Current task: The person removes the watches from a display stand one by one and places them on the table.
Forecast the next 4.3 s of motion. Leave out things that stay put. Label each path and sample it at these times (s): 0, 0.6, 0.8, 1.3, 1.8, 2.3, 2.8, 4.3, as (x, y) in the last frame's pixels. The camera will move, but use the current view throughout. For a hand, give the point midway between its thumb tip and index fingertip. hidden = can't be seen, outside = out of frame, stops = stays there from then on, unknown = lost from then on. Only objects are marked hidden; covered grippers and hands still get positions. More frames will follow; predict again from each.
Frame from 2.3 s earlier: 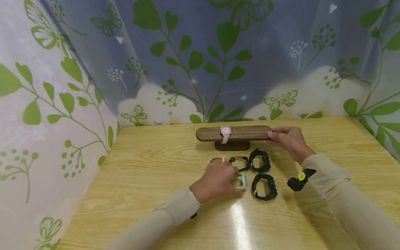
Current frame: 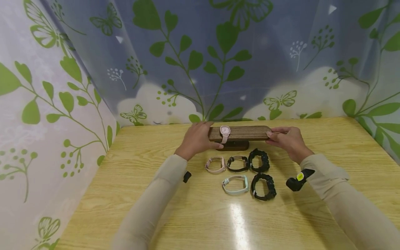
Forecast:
pink watch with square face: (225, 133) (225, 132) (225, 132) (225, 133) (216, 133) (207, 133) stops
left hand: (217, 134) (226, 134) (226, 134) (226, 134) (218, 135) (210, 135) stops

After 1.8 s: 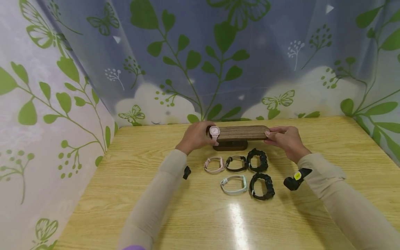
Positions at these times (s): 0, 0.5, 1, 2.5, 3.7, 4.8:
pink watch with square face: (214, 133) (205, 133) (204, 132) (203, 132) (189, 155) (208, 180)
left hand: (217, 135) (208, 135) (206, 135) (206, 133) (190, 158) (206, 182)

